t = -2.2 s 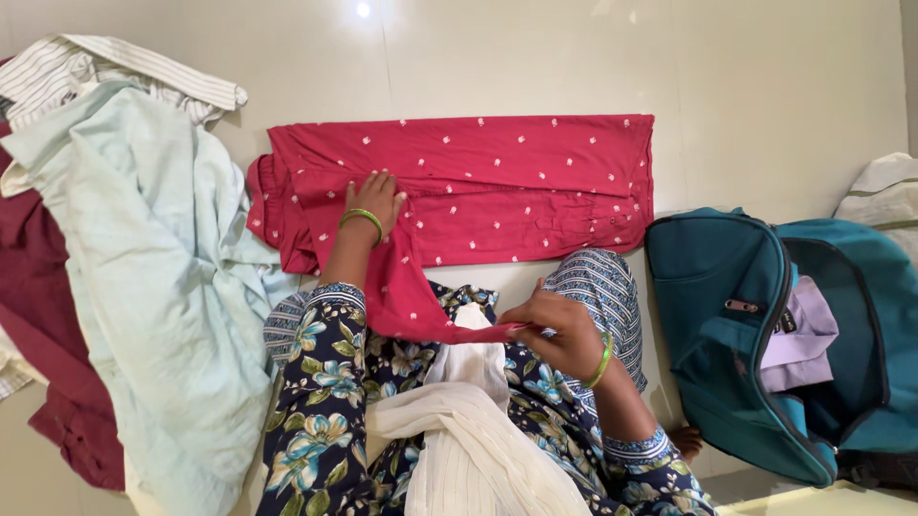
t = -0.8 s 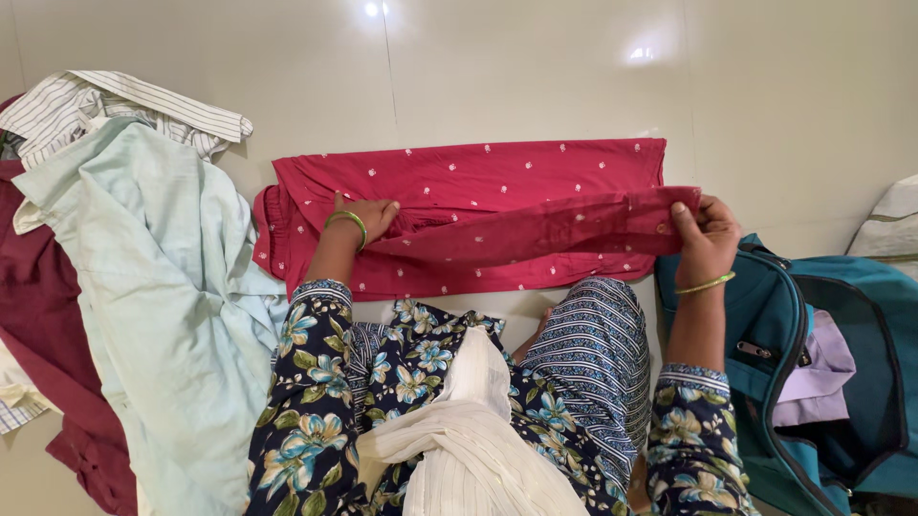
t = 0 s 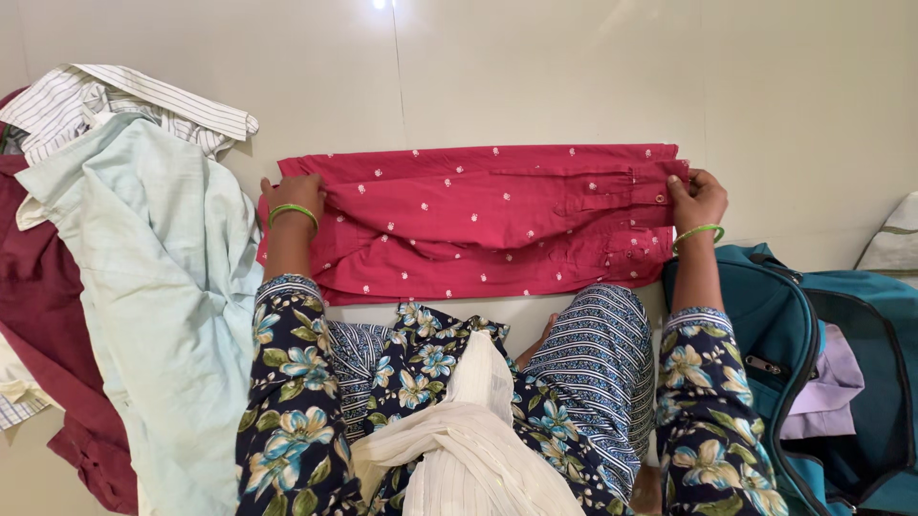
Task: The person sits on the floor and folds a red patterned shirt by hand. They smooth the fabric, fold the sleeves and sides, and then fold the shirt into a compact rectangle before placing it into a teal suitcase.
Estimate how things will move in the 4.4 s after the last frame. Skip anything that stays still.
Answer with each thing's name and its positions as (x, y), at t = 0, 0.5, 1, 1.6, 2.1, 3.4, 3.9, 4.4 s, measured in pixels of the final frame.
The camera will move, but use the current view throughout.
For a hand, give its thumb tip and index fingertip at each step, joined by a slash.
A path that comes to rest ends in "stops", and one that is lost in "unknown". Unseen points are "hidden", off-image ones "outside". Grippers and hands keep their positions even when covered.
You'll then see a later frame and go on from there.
left hand: (319, 193)/(318, 190) (318, 186)/(291, 164) (331, 189)/(311, 179) (314, 172)/(301, 167) (333, 175)/(323, 175) (420, 227)/(399, 184) (419, 229)/(387, 189) (453, 259)/(433, 219)
right hand: (672, 178)/(678, 175) (578, 215)/(571, 198) (429, 278)/(423, 265) (438, 284)/(434, 260) (460, 263)/(463, 232) (534, 215)/(554, 174) (530, 225)/(543, 186) (574, 230)/(591, 192)

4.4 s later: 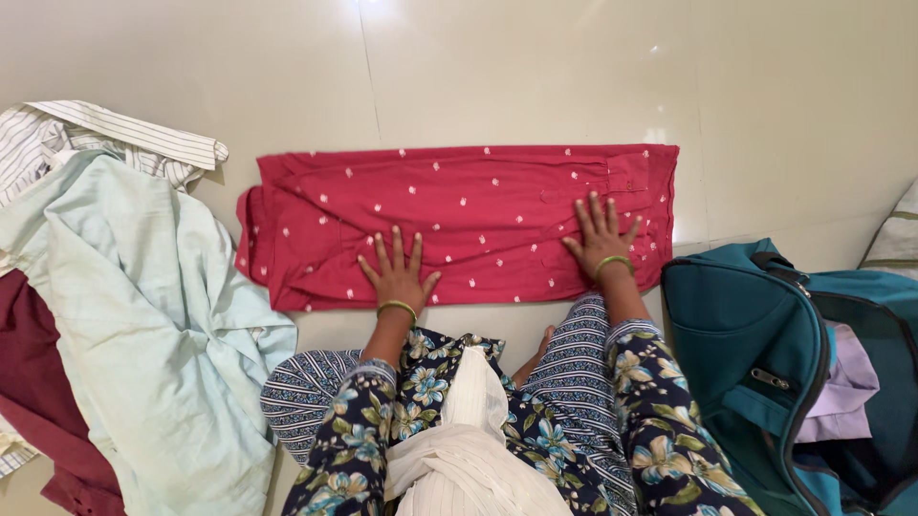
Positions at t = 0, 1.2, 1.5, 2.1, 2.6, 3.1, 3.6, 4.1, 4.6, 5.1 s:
red patterned shirt: (459, 226) (428, 132) (417, 150) (422, 198) (419, 217) (412, 222) (414, 211) (407, 220) (405, 233) (412, 235)
left hand: (440, 273)/(417, 234) (432, 211)/(422, 162) (445, 249)/(435, 218) (425, 319)/(423, 286) (465, 394)/(465, 367) (426, 361)/(415, 348) (435, 356)/(432, 346) (423, 375)/(424, 347) (417, 376)/(416, 362) (423, 378)/(425, 367)
right hand: (561, 238)/(577, 199) (539, 253)/(558, 212) (500, 277)/(526, 236) (476, 321)/(484, 291) (498, 356)/(495, 317) (515, 331)/(523, 306) (522, 325)/(525, 309) (528, 335)/(519, 310) (532, 333)/(519, 323) (541, 340)/(532, 335)

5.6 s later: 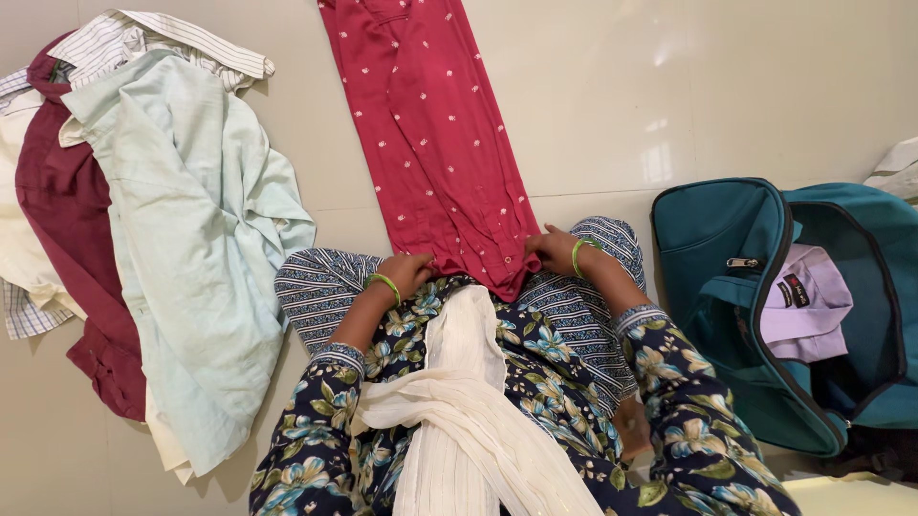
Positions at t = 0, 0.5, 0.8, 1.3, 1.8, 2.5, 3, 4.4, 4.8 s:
red patterned shirt: (429, 136) (424, 117) (421, 111) (421, 107) (415, 104) (422, 98) (424, 94) (416, 80) (419, 78)
left hand: (429, 269)/(429, 261) (391, 194)/(385, 193) (403, 214)/(381, 208) (385, 210)/(377, 211) (422, 218)/(410, 196) (459, 235)/(460, 195) (467, 231)/(460, 192) (472, 245)/(460, 186) (471, 246)/(458, 191)
right hand: (538, 262)/(527, 259) (519, 175)/(525, 158) (519, 203)/(530, 178) (526, 190)/(527, 165) (506, 202)/(511, 170) (463, 232)/(463, 189) (465, 222)/(467, 183) (466, 161)/(464, 127) (446, 184)/(433, 150)

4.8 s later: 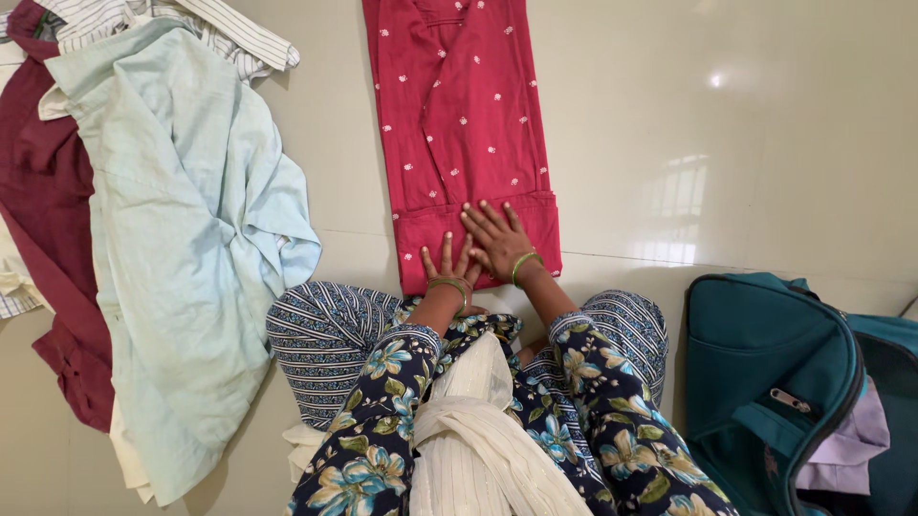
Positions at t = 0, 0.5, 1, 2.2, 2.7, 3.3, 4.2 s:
right hand: (471, 252)/(463, 214) (439, 238)/(427, 206) (413, 264)/(395, 230) (426, 216)/(409, 200) (415, 214)/(401, 196) (419, 209)/(413, 199) (439, 227)/(427, 189)

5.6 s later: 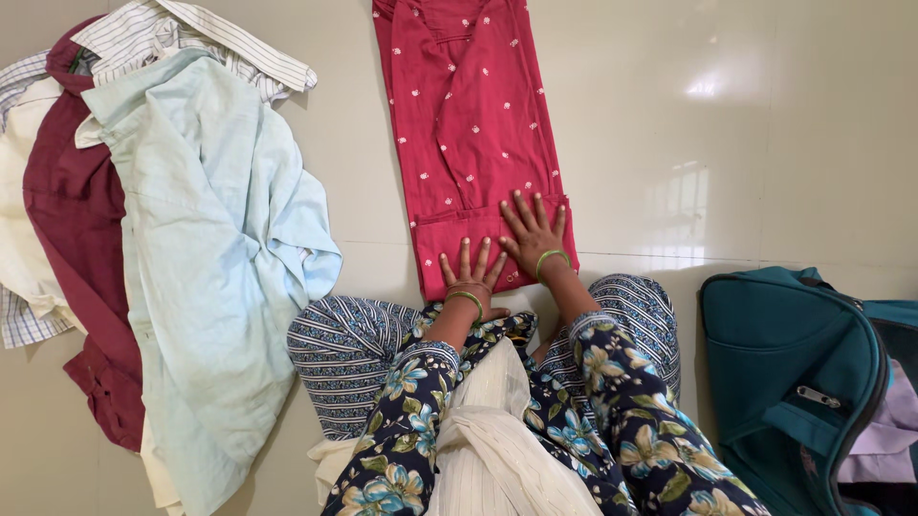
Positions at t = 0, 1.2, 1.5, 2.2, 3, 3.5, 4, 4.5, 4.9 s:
red patterned shirt: (473, 146) (480, 161) (481, 162) (487, 182) (485, 170) stops
left hand: (510, 318)/(504, 250) (441, 282)/(447, 252) (440, 290)/(446, 267) (423, 256)/(417, 259) (413, 250)/(403, 244) (408, 259)/(403, 246) (409, 266)/(410, 257) stops
right hand: (499, 239)/(503, 203) (553, 286)/(544, 243) (565, 275)/(549, 258) (578, 246)/(573, 234) (562, 255)/(566, 237) (560, 262)/(569, 234) (562, 265)/(573, 235) (561, 258)/(572, 231) (550, 264)/(555, 237)

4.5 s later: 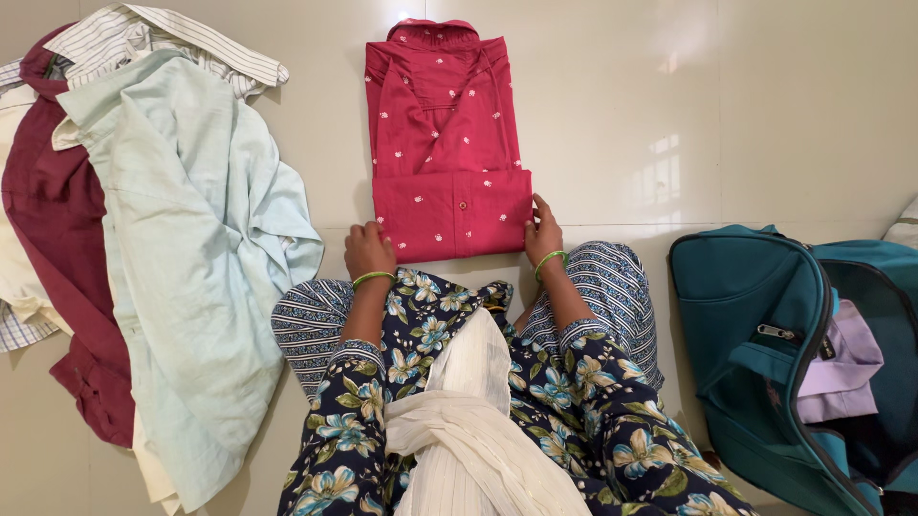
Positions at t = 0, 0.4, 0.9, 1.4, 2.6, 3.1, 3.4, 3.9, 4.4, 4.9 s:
red patterned shirt: (446, 142) (444, 143) (445, 142) (442, 141) (443, 148) (450, 144) (456, 142) (443, 118) (443, 120) (435, 127)
left hand: (388, 240)/(380, 230) (389, 241)/(382, 224) (386, 241)/(388, 232) (401, 237)/(393, 219) (445, 276)/(455, 239) (450, 269)/(455, 231) (450, 262)/(455, 226) (428, 226)/(444, 197) (420, 211)/(413, 201) (474, 311)/(465, 298)
right hand: (529, 222)/(537, 194) (519, 227)/(521, 200) (526, 222)/(521, 193) (513, 222)/(515, 190) (475, 275)/(478, 234) (473, 268)/(478, 229) (474, 260)/(481, 223) (493, 213)/(495, 179) (448, 233)/(451, 198) (475, 284)/(474, 257)

